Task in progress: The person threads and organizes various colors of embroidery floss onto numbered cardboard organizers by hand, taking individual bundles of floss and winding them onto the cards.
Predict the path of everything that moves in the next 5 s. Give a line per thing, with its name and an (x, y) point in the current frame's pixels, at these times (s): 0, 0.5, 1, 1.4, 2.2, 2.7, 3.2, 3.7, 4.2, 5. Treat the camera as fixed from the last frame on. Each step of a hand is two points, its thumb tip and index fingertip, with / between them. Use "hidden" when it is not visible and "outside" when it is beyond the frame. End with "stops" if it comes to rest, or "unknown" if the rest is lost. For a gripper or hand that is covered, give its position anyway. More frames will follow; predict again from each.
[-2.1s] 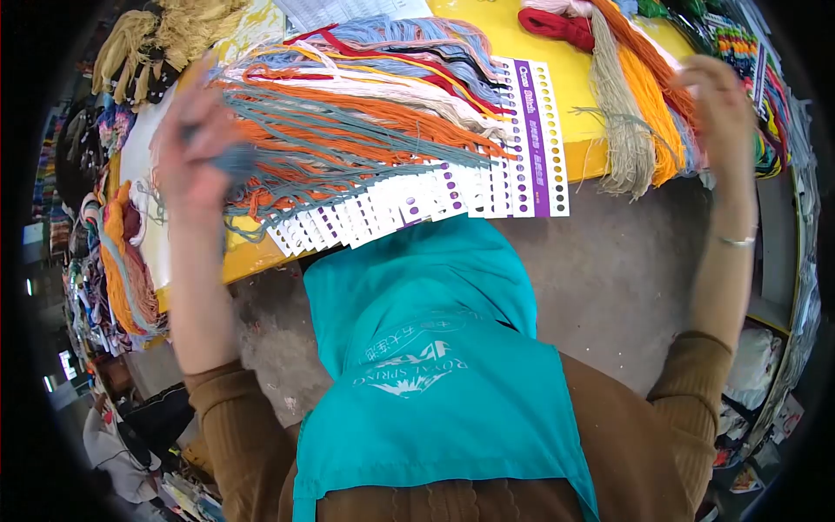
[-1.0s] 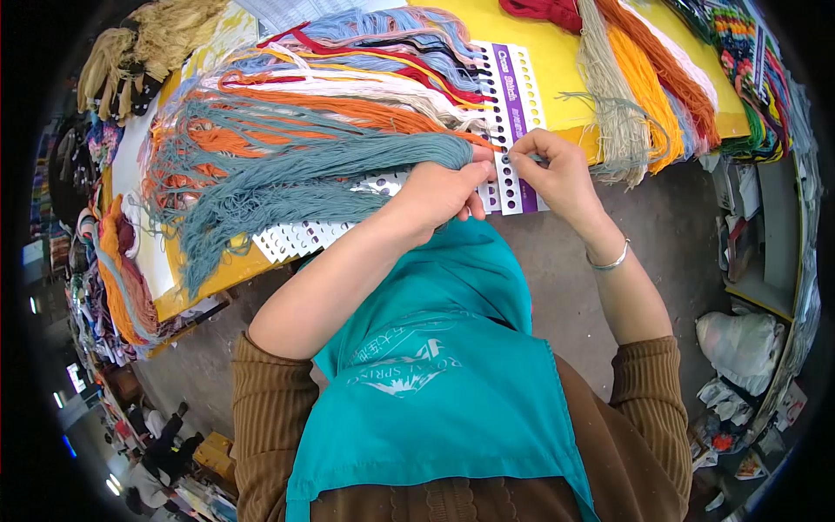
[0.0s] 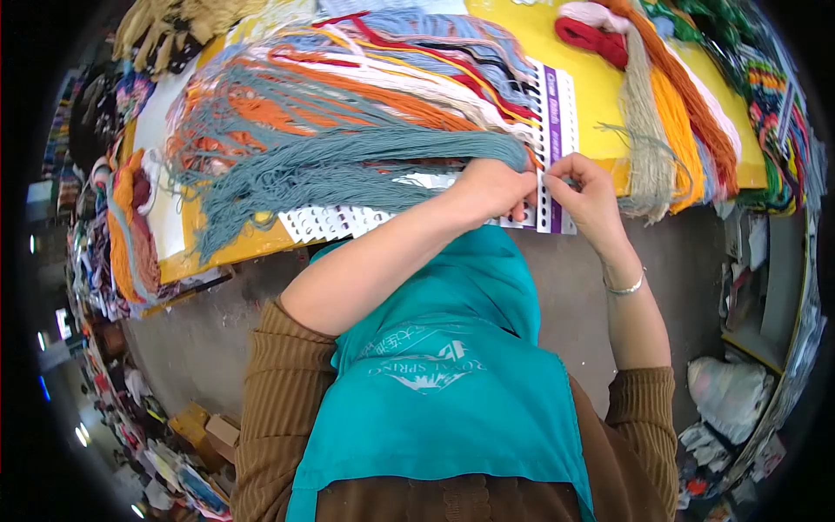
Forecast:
thick dark teal floss bundle: (372, 159) (359, 159) (376, 164) (376, 162) (166, 161) (54, 270) (86, 293) (98, 310) (154, 320) (142, 307)
left hand: (537, 182)/(536, 186) (523, 168)/(524, 172) (536, 183)/(535, 190) (539, 177)/(536, 181) unknown
right hand: (548, 181)/(551, 179) (533, 181)/(542, 174) (530, 174)/(544, 172) (545, 169)/(542, 164) (531, 166)/(534, 156) unknown

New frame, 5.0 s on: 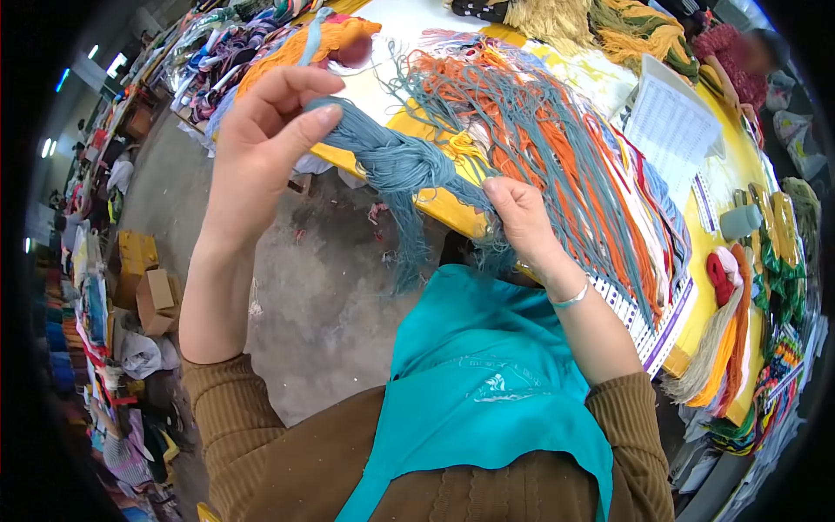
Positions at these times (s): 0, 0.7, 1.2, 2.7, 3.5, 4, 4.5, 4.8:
thick dark teal floss bundle: (407, 167) (558, 217) (759, 445) (747, 394) (751, 436) (755, 394) (732, 340) (724, 316)
left hand: (332, 112)/(338, 89) (642, 156)/(654, 143) (649, 266)/(652, 266) (661, 322)/(666, 316) (474, 77)/(490, 79) (531, 24)/(536, 28) (642, 183)/(632, 183) (616, 302)/(606, 304)
right hand: (485, 182)/(477, 206) (587, 290)/(570, 211) unknown

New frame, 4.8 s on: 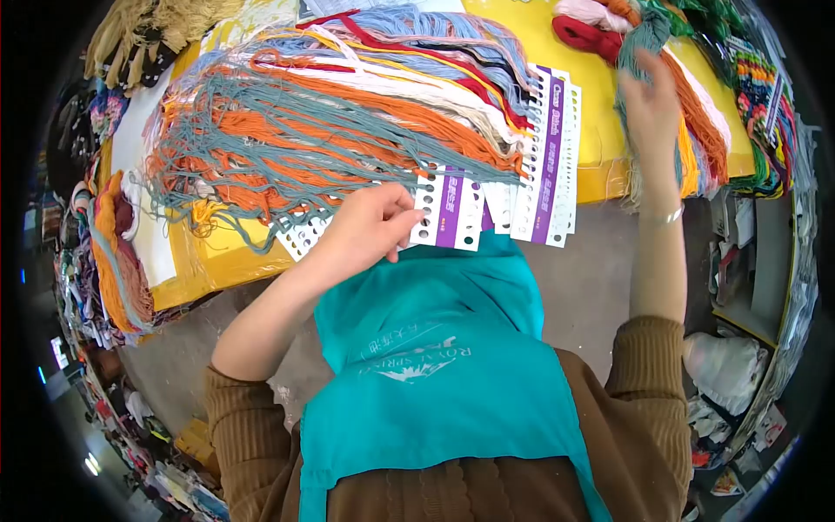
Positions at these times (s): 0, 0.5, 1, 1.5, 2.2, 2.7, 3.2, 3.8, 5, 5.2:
thick dark teal floss bundle: (637, 78) (645, 108) stops
light blue floss bundle: (112, 265) (112, 265) (112, 265) (112, 265) (112, 265) (112, 265) (112, 265) (108, 266) (214, 302) (223, 277)
white and purple floss organizer card: (551, 157) (552, 134) (559, 116) (557, 115) (560, 127) (562, 123) (587, 109) stops
white and purple floss organizer card: (450, 207) (476, 208) (498, 198) (503, 196) (476, 210) hidden hidden hidden hidden hidden
left hand: (419, 215)/(412, 225) (451, 217)/(446, 225) (479, 206)/(473, 217) (481, 203)/(474, 214) (456, 179)/(455, 168) (488, 215)/(507, 188) (499, 227)/(510, 200) (98, 205)/(100, 206) (185, 342)/(184, 326) (230, 338)/(215, 325)
right hand: (621, 75)/(637, 53) (550, 215)/(533, 188) (563, 201)/(552, 172) (552, 198)/(534, 176) (546, 217)/(535, 203) (563, 215)/(553, 200) (580, 198)/(566, 186) (542, 147)/(540, 108) (232, 297)/(231, 289) (203, 307)/(200, 308)

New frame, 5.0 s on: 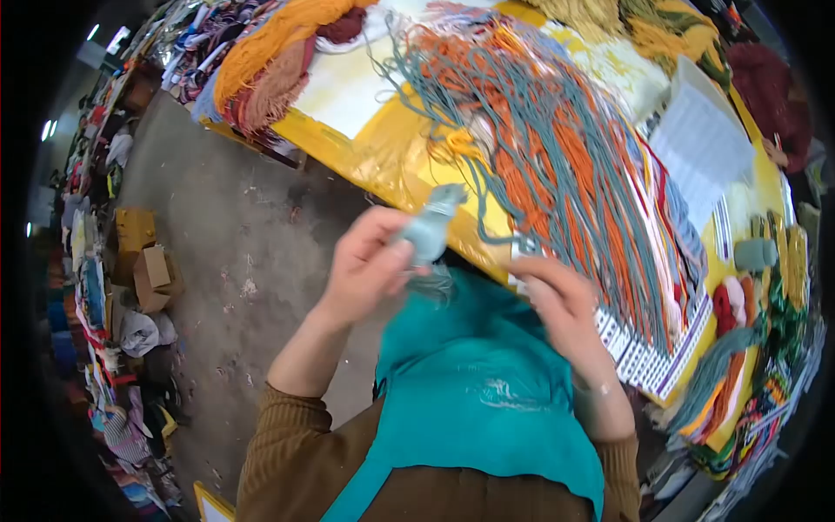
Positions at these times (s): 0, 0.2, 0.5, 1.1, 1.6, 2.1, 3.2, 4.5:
light blue floss bundle: (428, 232) (473, 233) (501, 262) (485, 285) (474, 278) (442, 279) (381, 226) (288, 188)
left hand: (405, 247)/(418, 232) (453, 296)/(466, 276) (463, 278)/(480, 246) (468, 267)/(491, 247) (465, 275)/(474, 253) (425, 255)/(441, 248) (348, 222)/(364, 216) (165, 181)/(189, 166)
right hand: (526, 285)/(515, 270) (482, 254)/(457, 242) (520, 262)/(490, 283) (506, 282)/(501, 267) (485, 282)/(494, 270) (468, 270)/(467, 261) (383, 261)/(402, 228) (463, 227)/(449, 220)

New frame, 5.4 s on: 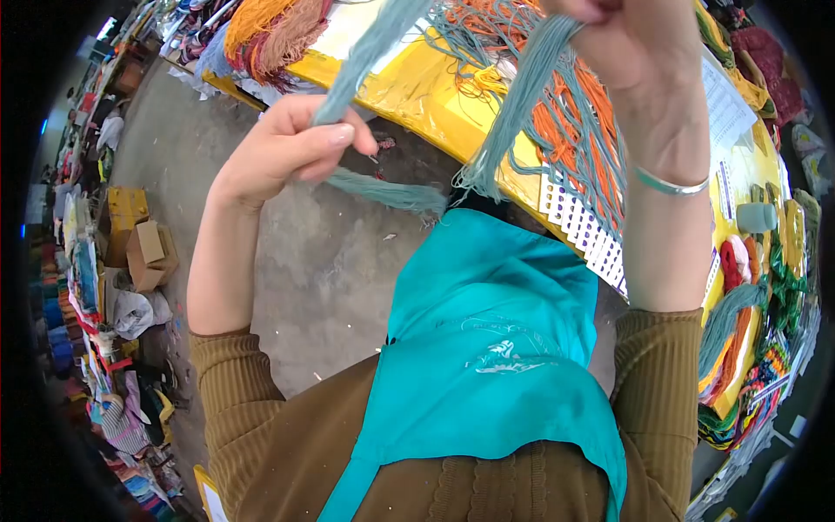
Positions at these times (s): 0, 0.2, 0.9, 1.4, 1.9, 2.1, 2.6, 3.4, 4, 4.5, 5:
light blue floss bundle: (372, 46) (303, 35) (299, 77) (328, 129) (477, 211) (495, 190) (499, 172) (505, 164) (490, 170) (513, 171) (541, 199)
printed paper chart: (725, 107) (725, 107) (725, 107) (725, 107) (725, 107) (725, 107) (700, 112) (713, 116) (712, 124) stops
left hand: (347, 133)/(366, 137) (223, 118)/(318, 87) (238, 13)/outside (337, 84)/(402, 59) (512, 229)/(534, 216) (525, 199)/(544, 188) (526, 171)/(535, 171) (530, 163)/(537, 166) (505, 158)/(519, 162) (533, 182)/(536, 168) (557, 190)/(572, 194)
right hand: outside outside (341, 127)/(335, 143) (483, 167)/(474, 148) (605, 252)/(624, 209) (704, 192)/(706, 186) (721, 153)/(721, 154) (728, 157)/(727, 161) (732, 172)/(733, 173) (600, 191)/(593, 187) (546, 220)/(541, 218)

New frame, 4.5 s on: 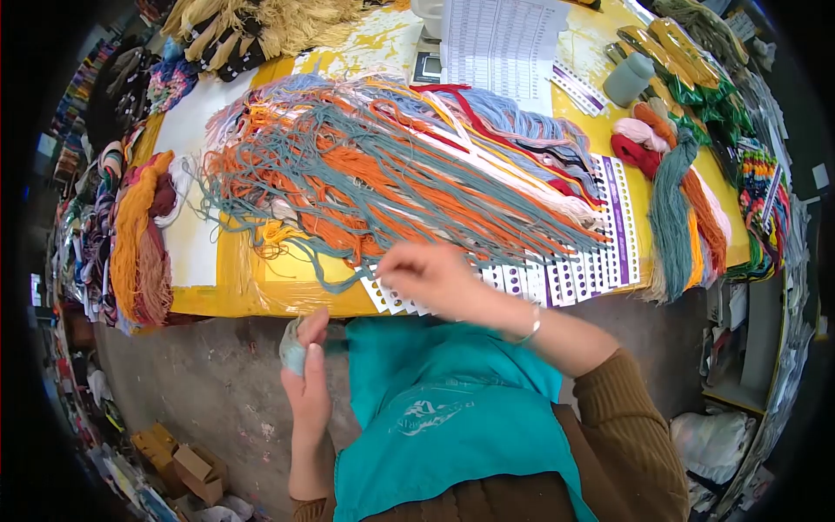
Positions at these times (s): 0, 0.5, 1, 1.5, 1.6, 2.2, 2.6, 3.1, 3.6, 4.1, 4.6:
light blue floss bundle: (295, 347) (331, 347) (332, 348) (324, 349) (324, 348) (322, 331) (322, 329) (322, 329) (298, 369) (252, 413) (230, 385)
thin length of light blue floss strands: hidden hidden hidden hidden hidden hidden (354, 321) (361, 323) (389, 310) (640, 168) (528, 154)
left hand: (312, 345)/(318, 316) (334, 333)/(362, 308) (342, 333)/(368, 311) (334, 337)/(351, 318) (335, 337)/(349, 318) (347, 328)/(346, 302) (346, 328)/(346, 301) (345, 328)/(346, 305) (235, 354)/(240, 369) (179, 424)/(179, 414) (198, 374)/(224, 336)
right hand: (386, 282)/(382, 279) (355, 350)/(353, 348) (359, 351)/(359, 350) (363, 338)/(362, 340) (364, 340)/(360, 342) (366, 323)/(366, 327) (366, 323)/(366, 327) (372, 313)/(372, 317) (451, 221)/(470, 245) (723, 66)/(720, 62) outside

